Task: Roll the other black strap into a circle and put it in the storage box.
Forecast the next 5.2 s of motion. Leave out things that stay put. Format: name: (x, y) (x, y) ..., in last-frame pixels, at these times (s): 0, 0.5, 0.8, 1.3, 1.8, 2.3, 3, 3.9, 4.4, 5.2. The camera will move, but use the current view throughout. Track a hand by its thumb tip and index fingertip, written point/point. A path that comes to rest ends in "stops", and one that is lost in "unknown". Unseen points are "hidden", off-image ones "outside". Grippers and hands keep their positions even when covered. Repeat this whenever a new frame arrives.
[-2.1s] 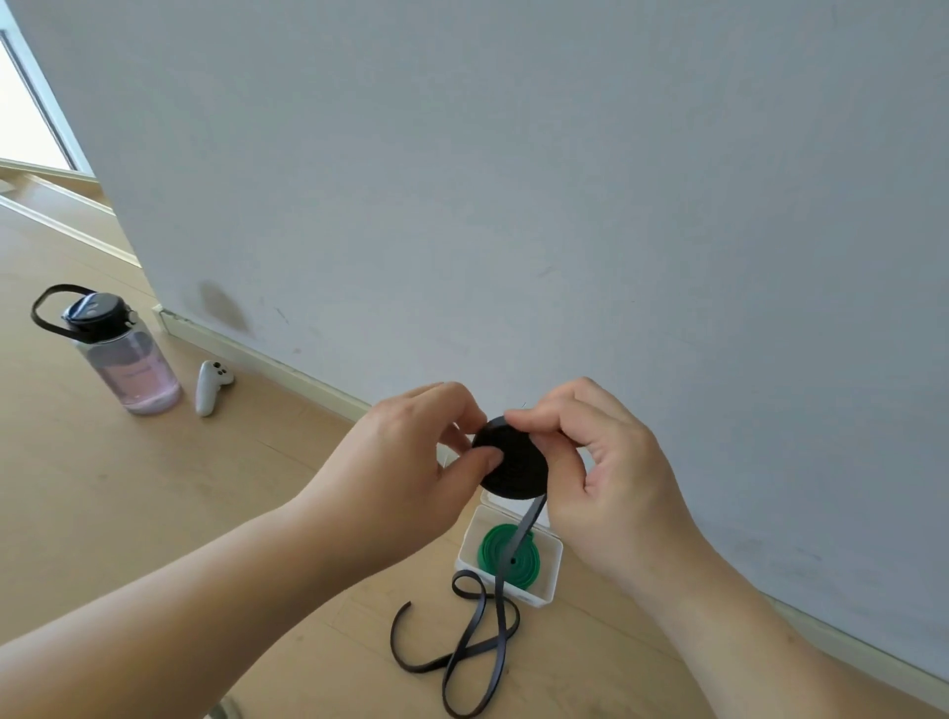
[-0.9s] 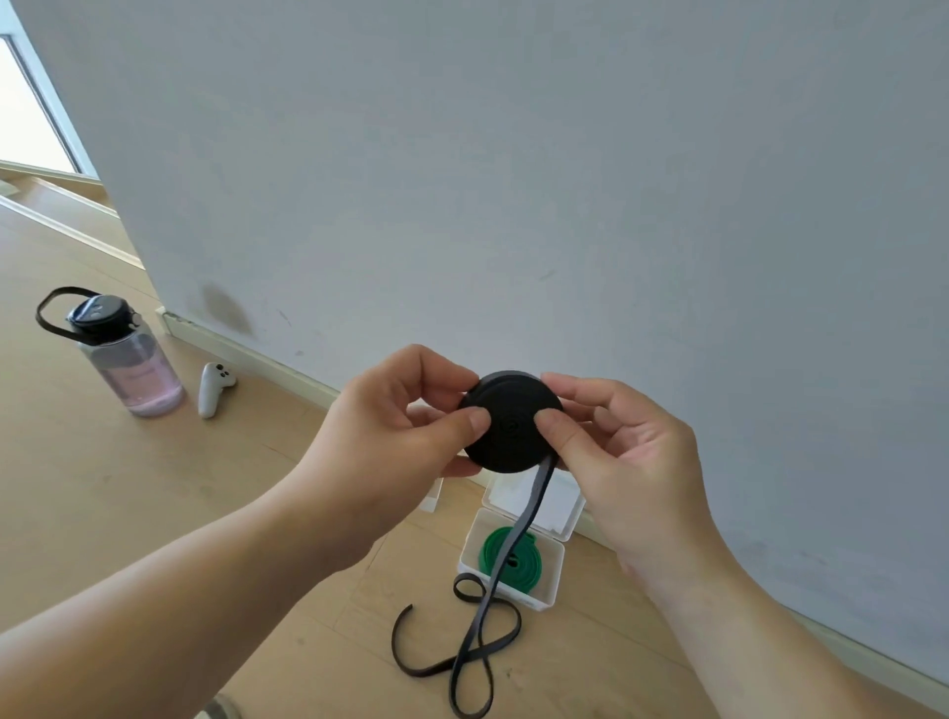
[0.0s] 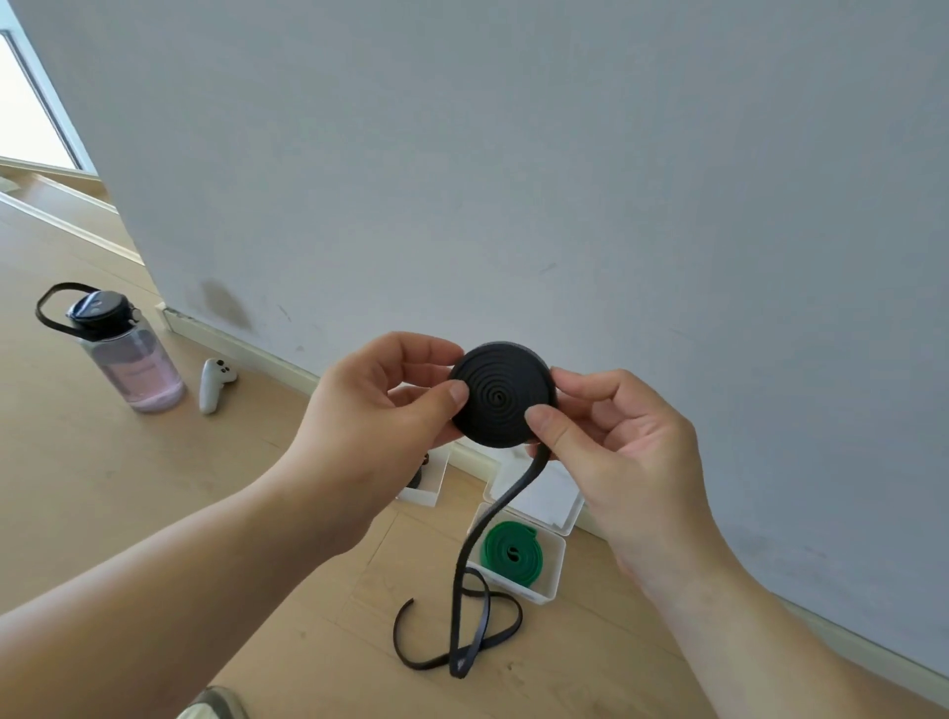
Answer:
black strap: (503, 396) (500, 445) (501, 461) (501, 430) (502, 416) (506, 459) (511, 463) (513, 432) (507, 420) (515, 450)
left hand: (459, 389)/(461, 364) (482, 410)/(496, 384) (481, 442)/(506, 402) (476, 407)/(470, 389) (468, 392)/(478, 368) (479, 425)/(505, 399) (484, 422)/(518, 394) (486, 409)/(492, 373) (479, 397)/(489, 365) (484, 426)/(497, 395)
right hand: (534, 415)/(546, 387) (530, 425)/(533, 396) (528, 438)/(506, 438) (536, 419)/(533, 397) (540, 414)/(545, 377) (532, 428)/(527, 409) (526, 436)/(528, 410) (543, 417)/(547, 383) (544, 415)/(552, 375) (546, 429)/(534, 418)

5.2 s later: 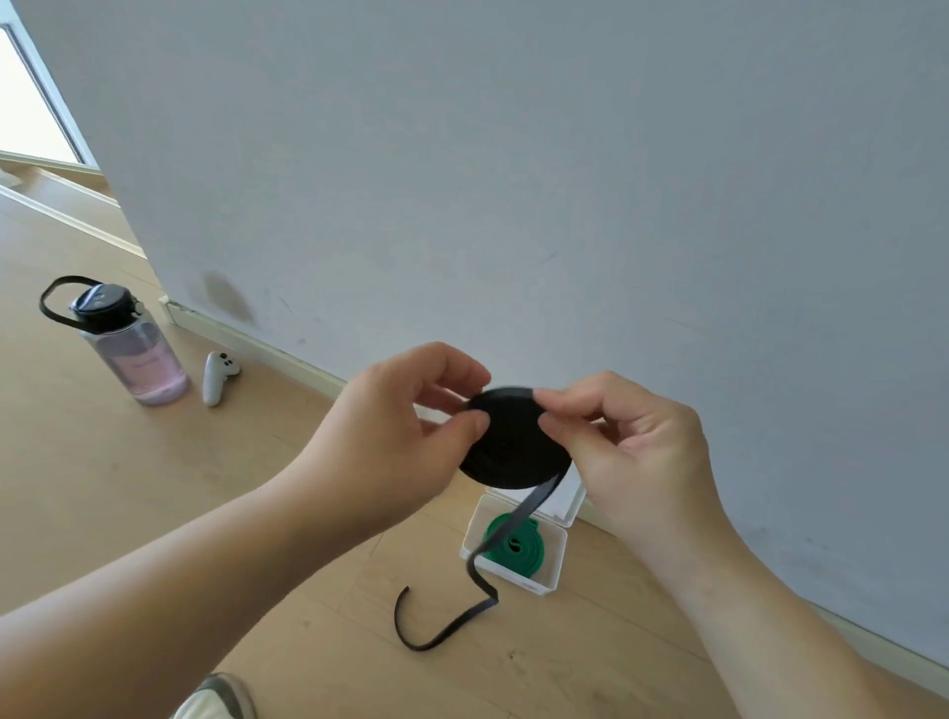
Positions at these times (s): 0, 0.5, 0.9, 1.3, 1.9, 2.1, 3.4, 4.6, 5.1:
black strap: (513, 439) (502, 426) (503, 471) (512, 438) (500, 428) (496, 464) (555, 439) (541, 440) (537, 470)
left hand: (482, 415)/(495, 383) (460, 390)/(481, 357) (479, 432)/(518, 408) (473, 417)/(499, 390) (462, 396)/(472, 376) (482, 437)/(509, 399) (540, 403)/(554, 361) (520, 405)/(547, 372) (520, 433)/(549, 399)
right hand: (544, 418)/(532, 407) (541, 408)/(540, 376) (528, 435)/(509, 422) (539, 416)/(543, 389) (543, 410)/(541, 387) (521, 440)/(502, 426) (582, 412)/(588, 380) (576, 417)/(579, 390) (574, 431)/(533, 411)

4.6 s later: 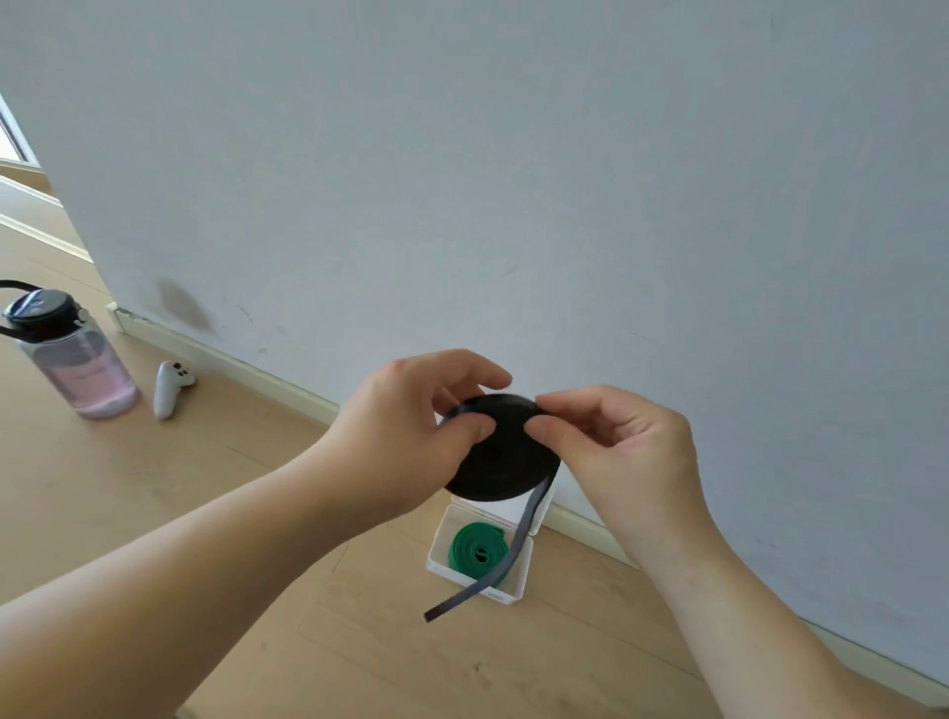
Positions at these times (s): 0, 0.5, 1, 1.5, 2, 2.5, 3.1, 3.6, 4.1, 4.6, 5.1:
black strap: (500, 449) (496, 479) (500, 468) (499, 455) (504, 464) (510, 432) (507, 433) (480, 434) (387, 403) (354, 417) (368, 445)
left hand: (479, 416)/(506, 383) (479, 443)/(507, 409) (486, 440)/(508, 395) (490, 446)/(505, 396) (488, 430)/(497, 397) (469, 397)/(463, 381) (459, 396)/(470, 368) (445, 408)/(460, 375) (356, 391)/(352, 377) (317, 421)/(325, 406) (327, 478)/(337, 461)
right hand: (534, 426)/(536, 400) (532, 440)/(491, 421) (535, 434)/(500, 419) (530, 437)/(524, 418) (542, 431)/(529, 417) (570, 408)/(561, 388) (561, 407)/(558, 388) (524, 414)/(529, 389) (422, 373)/(416, 354) (370, 401)/(371, 392) (391, 430)/(386, 424)

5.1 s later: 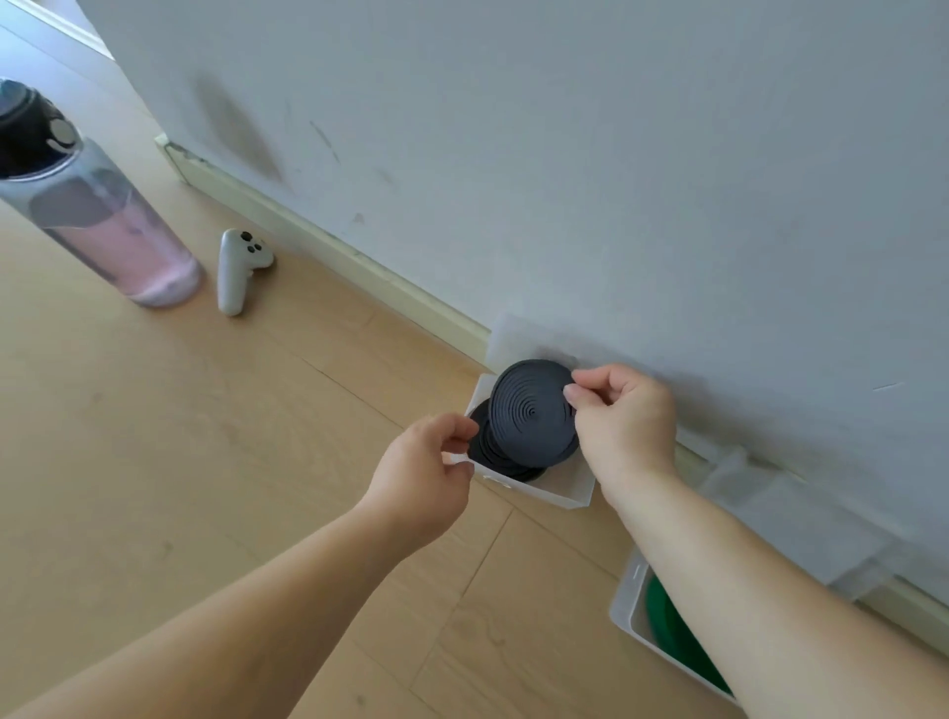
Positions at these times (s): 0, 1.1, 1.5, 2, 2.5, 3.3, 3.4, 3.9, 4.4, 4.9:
black strap: (532, 412) (529, 523) (522, 541) (523, 533) (520, 533) (517, 523) (517, 516) (524, 522) (536, 545) (529, 582)
clear plastic storage box with label: (531, 440) (522, 478) (527, 479) (522, 475) (523, 475) (512, 469) (512, 466) (518, 470) (535, 489) (545, 520)
left hand: (459, 461)/(476, 430) (518, 543)/(503, 449) (528, 598)/(505, 492) (528, 593)/(497, 538) (500, 578)/(472, 580) (518, 589)/(482, 483) (509, 575)/(476, 465) (477, 507)/(492, 468) (498, 499)/(508, 495) (511, 512)/(526, 512)
right hand: (575, 390)/(569, 380) (576, 494)/(567, 485) (561, 511)/(558, 500) (559, 501)/(557, 487) (529, 595)/(530, 515) (569, 512)/(549, 481) (569, 496)/(550, 466) (569, 500)/(545, 477) (570, 505)/(566, 504) (578, 542)/(572, 554)

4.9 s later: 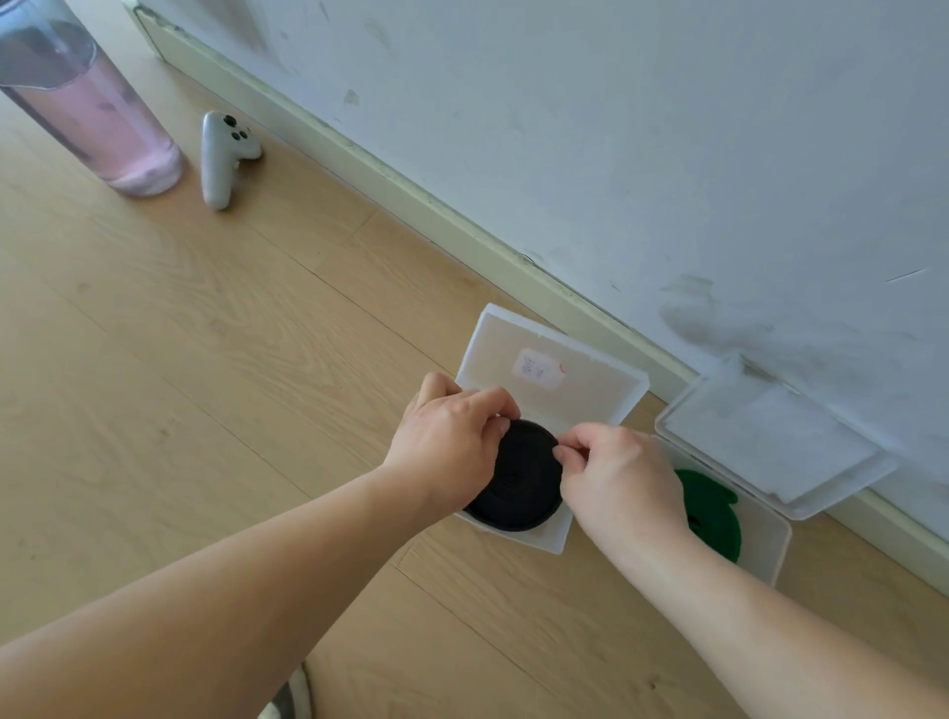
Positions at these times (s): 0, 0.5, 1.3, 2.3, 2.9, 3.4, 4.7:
black strap: (515, 474) (514, 497) (514, 508) (514, 523) (527, 513) (522, 526) (513, 532)
clear plastic storage box with label: (534, 422) (529, 444) (533, 452) (536, 462) (530, 454) (527, 472) (527, 472)
left hand: (500, 408)/(515, 411) (480, 462)/(498, 459) (505, 467)/(521, 449) (534, 462)/(516, 470) (531, 439)/(518, 452) (485, 544)/(515, 513) (481, 556)/(521, 506)
right hand: (565, 441)/(558, 452) (554, 453)/(547, 466) (553, 472)/(550, 485) (545, 479)/(542, 492) (553, 455)/(558, 491) (556, 465)/(573, 509) (546, 490)/(541, 496)

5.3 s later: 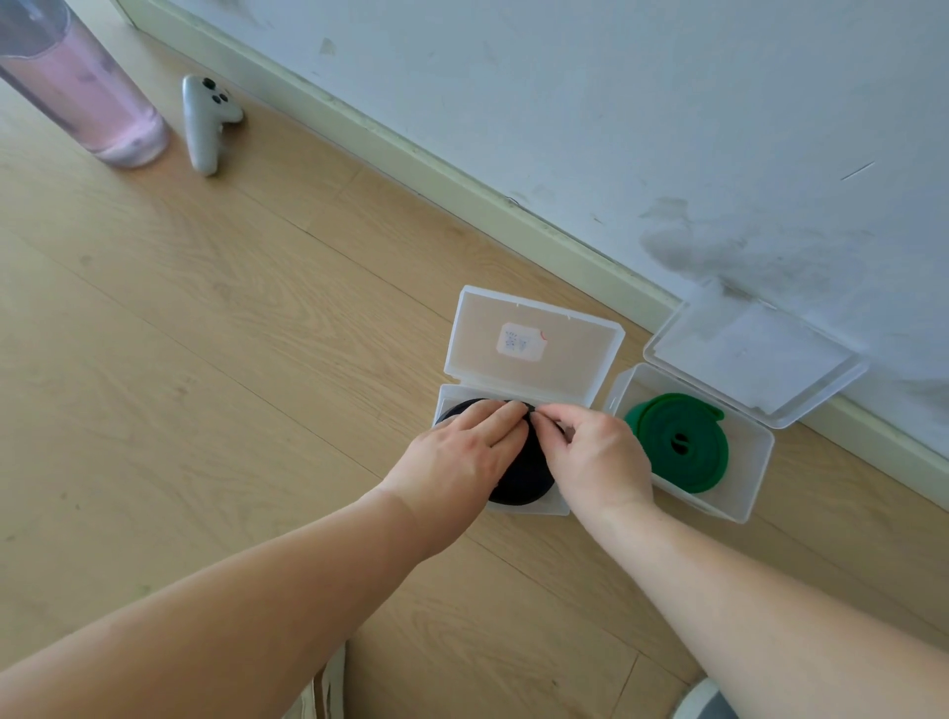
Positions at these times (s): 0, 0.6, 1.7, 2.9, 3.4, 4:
black strap: (513, 454) (509, 455) (514, 454) (517, 457) (516, 456) (496, 487)
clear plastic storage box with label: (522, 399) (522, 399) (522, 399) (522, 399) (522, 399) (504, 445)
left hand: (481, 490)/(515, 427) (493, 480)/(521, 433) (489, 475)/(537, 423) (474, 456)/(522, 440) (471, 388)/(480, 371) (456, 467)/(479, 431)
right hand: (536, 410)/(529, 419) (530, 416)/(527, 421) (565, 442)/(554, 431) (563, 435)/(559, 439) (600, 396)/(629, 371) (498, 502)/(513, 451)

